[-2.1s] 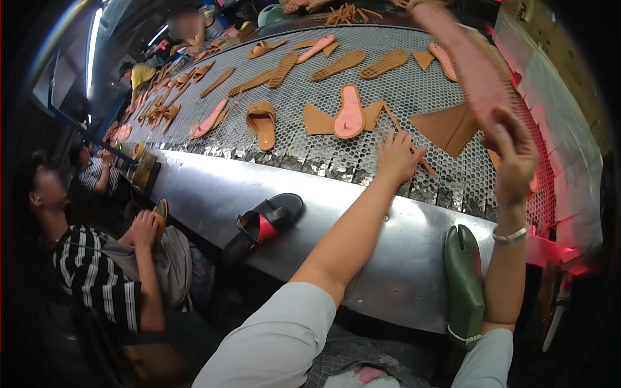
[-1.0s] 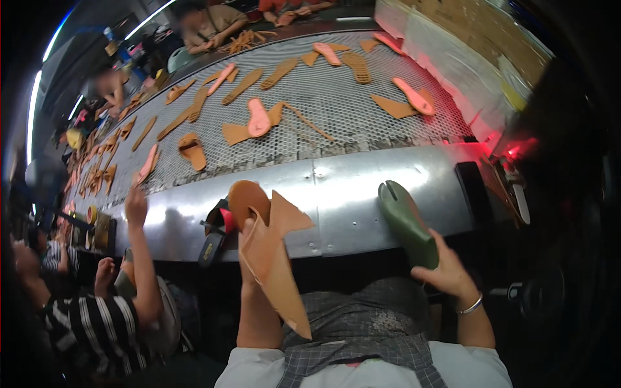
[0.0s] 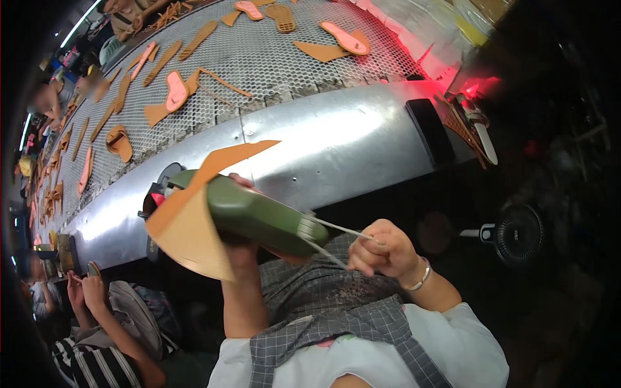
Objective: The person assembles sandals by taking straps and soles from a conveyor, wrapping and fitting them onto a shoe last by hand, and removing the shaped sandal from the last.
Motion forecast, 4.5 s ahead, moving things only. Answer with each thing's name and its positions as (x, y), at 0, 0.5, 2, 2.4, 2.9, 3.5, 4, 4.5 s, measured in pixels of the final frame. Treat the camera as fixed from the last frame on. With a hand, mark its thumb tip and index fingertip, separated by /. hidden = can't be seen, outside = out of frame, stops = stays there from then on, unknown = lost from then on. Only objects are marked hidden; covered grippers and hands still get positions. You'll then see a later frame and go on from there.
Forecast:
tan sandal with pink underside: (199, 213) (322, 236) (343, 257) (356, 265) (363, 265) (372, 262) (384, 244) (366, 230)
green shoe last: (252, 213) (334, 252) (373, 261) (382, 254) (392, 256) (401, 250) (390, 280) (372, 258)
left hand: (194, 203)/(224, 172) (316, 220)/(343, 216) (316, 246)/(321, 245) (345, 257)/(327, 214) (346, 257)/(340, 249) (356, 237)/(350, 204) (347, 289)/(344, 302) (329, 252)/(326, 219)
right hand: (366, 247)/(384, 259) (389, 198)/(370, 198) (374, 230)/(349, 235) (369, 239)/(344, 247) (344, 261)/(341, 257) (354, 256)/(352, 266) (383, 242)/(370, 243) (369, 227)/(356, 227)

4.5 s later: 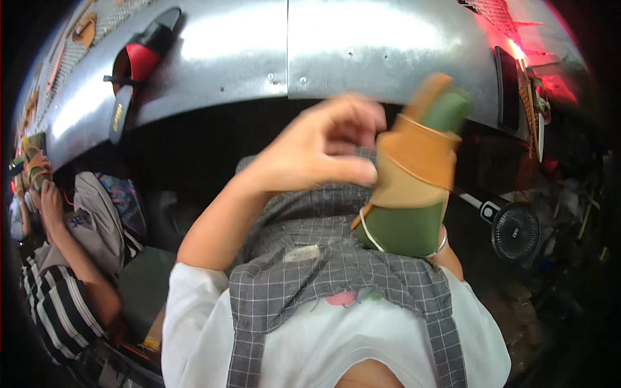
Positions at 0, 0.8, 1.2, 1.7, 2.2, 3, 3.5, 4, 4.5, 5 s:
tan sandal with pink underside: (415, 160) (334, 225) (313, 201) (307, 201) (354, 133) (374, 147) (389, 129) (400, 119) stops
green shoe last: (412, 199) (309, 223) (307, 222) (297, 221) (350, 166) (370, 168) (387, 155) (400, 148) stops
thin tan buckle strap: hidden hidden hidden hidden hidden outside outside hidden (468, 121) (408, 151)
thin tan buckle strap: hidden hidden hidden hidden hidden outside outside (471, 59) (478, 69) (478, 69)
left hand: (376, 178)/(378, 125) (327, 210)/(324, 191) (269, 125)/(280, 139) (262, 126)/(285, 143) (379, 77)/(355, 74) (392, 89)/(373, 87) (418, 55)/(412, 38) (353, 58)/(383, 85) (323, 154)/(331, 154) (351, 152)/(349, 157)
right hand: (422, 158)/(404, 150) (349, 228)/(382, 220) (372, 240)/(382, 237) (349, 250)/(323, 207) (452, 11)/(449, 9) outside outside (479, 64)/(489, 54) (470, 150)/(463, 146) (435, 149)/(423, 153)

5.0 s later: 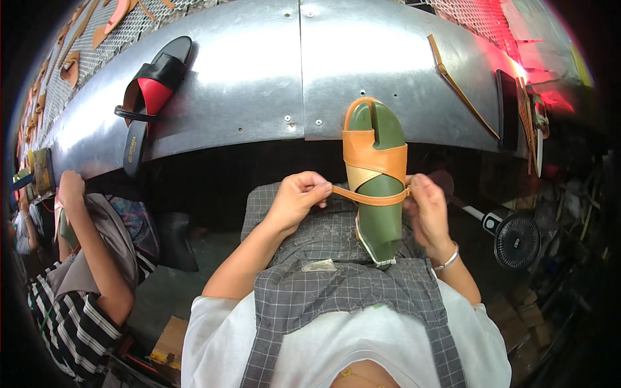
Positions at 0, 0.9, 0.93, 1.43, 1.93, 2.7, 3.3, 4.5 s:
tan sandal with pink underside: (374, 155) (445, 196) (445, 197) (448, 209) (456, 241) (318, 203) (322, 209) (351, 179)
green shoe last: (376, 182) (419, 251) (419, 251) hidden hidden (320, 226) (288, 222) hidden
thin tan buckle strap: (372, 199) (419, 232) (419, 233) (416, 251) (418, 275) (382, 244) (405, 268) (374, 235)
left hand: (330, 187)/(328, 191) (398, 236)/(397, 229) (398, 235)/(397, 229) (397, 243)/(397, 234) (410, 262)/(430, 169) (240, 193)/(278, 164) (248, 175)/(337, 129) (344, 194)/(305, 138)
right hand: (414, 179)/(402, 184) (415, 182)/(398, 200) (415, 181)/(399, 201) (409, 177)/(395, 197) (444, 191)/(428, 203) (371, 217)/(375, 223) (350, 262)/(326, 185) (371, 178)/(358, 146)

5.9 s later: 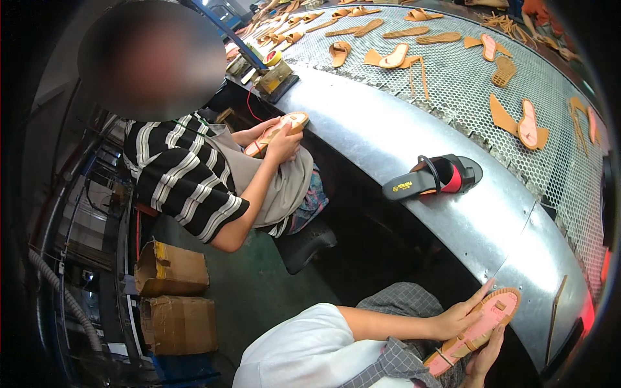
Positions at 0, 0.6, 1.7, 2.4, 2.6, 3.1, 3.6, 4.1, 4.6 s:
tan sandal with pink underside: (475, 330) (478, 315) (462, 85) stops
green shoe last: hidden (488, 336) (558, 304) (571, 318) (575, 306) stops
thin tan buckle strap: (454, 351) (475, 345) hidden hidden hidden hidden hidden hidden hidden
tan sandal with pink underside: hidden hidden hidden hidden hidden hidden (585, 297) (551, 333) (539, 348)
left hand: (481, 317)/(489, 278) (475, 362)/(492, 289) (476, 264)/(492, 227) (567, 210)/(579, 198) (552, 209)/(561, 195) (560, 218)/(567, 206) unknown
right hand: (502, 329)/(496, 315) (450, 369)/(477, 339) (525, 338)/(550, 321) (545, 346)/(567, 325) unknown

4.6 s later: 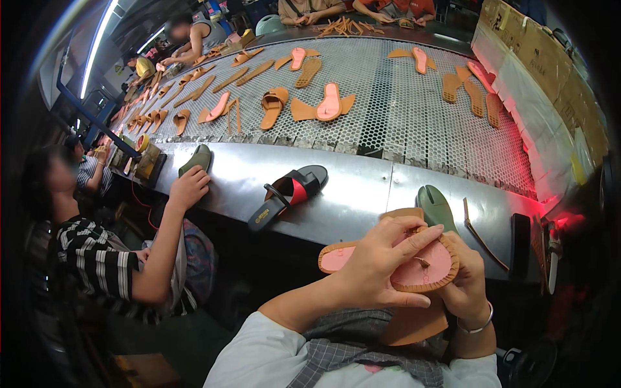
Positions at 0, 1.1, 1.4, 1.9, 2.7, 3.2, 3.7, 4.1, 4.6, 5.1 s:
green shoe last: (437, 209) (409, 295) (393, 279) (412, 261) (426, 304) (424, 305) (424, 305) (424, 305) (437, 308) (459, 311)
tan sandal with pink underside: (398, 264) (380, 214) (410, 227) (398, 258) (427, 288) (418, 293) (418, 294) (418, 294) (426, 300) (447, 317)
left hand: (423, 306)/(438, 226) (365, 205)/(386, 176) (373, 225)/(396, 194) (402, 251)/(418, 237) (418, 282)/(438, 283) (399, 278)/(399, 282) (405, 273)/(408, 282) (400, 275)/(402, 280) (418, 281)/(418, 288) (444, 309)/(444, 283)
right hand: (426, 278)/(426, 252) (419, 341)/(419, 309) (408, 330)/(411, 289) (420, 317)/(432, 274) (483, 270)/(462, 274) (455, 295)/(455, 301) (447, 296)/(439, 299) (449, 299)/(440, 299) (451, 296)/(439, 296) (456, 303)/(445, 295)

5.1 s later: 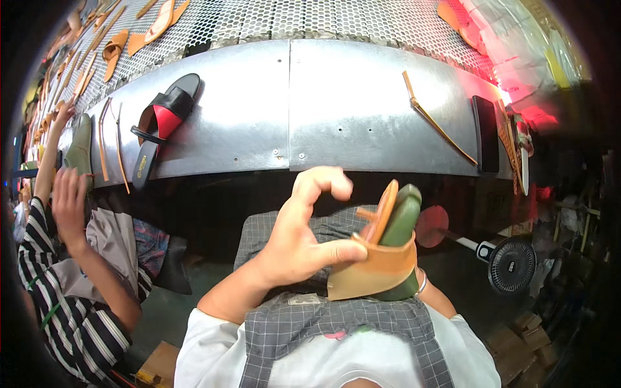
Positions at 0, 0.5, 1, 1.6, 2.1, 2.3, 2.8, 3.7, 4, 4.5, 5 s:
green shoe last: (398, 238) (413, 236) (425, 248) (418, 262) (400, 272) (399, 287) (343, 232) (319, 267) (317, 265) (322, 282) (351, 224)
tan sandal with pink underside: (376, 254) (388, 251) (394, 256) (411, 248) (401, 246) (415, 251) (351, 231) (339, 271) (321, 250) (324, 259) (353, 198)
left hand: (365, 251)/(358, 203) (383, 237)/(381, 221) (391, 245)/(382, 239) (375, 246)/(372, 229) (355, 275)/(344, 289) (364, 285)/(355, 289) (358, 211)/(329, 130) (310, 262)/(312, 241) (269, 200)/(278, 208) (259, 222)/(278, 223) (361, 144)/(358, 123)
right hand: (392, 222)/(372, 211) (393, 225)/(374, 216) (380, 226)/(369, 222) (413, 232)/(399, 233) (401, 237)/(386, 240) (416, 246)/(399, 241) (383, 211)/(379, 229) (340, 273)/(371, 268) (364, 275)/(371, 274) (347, 290)/(340, 268) (422, 98)/(433, 97)

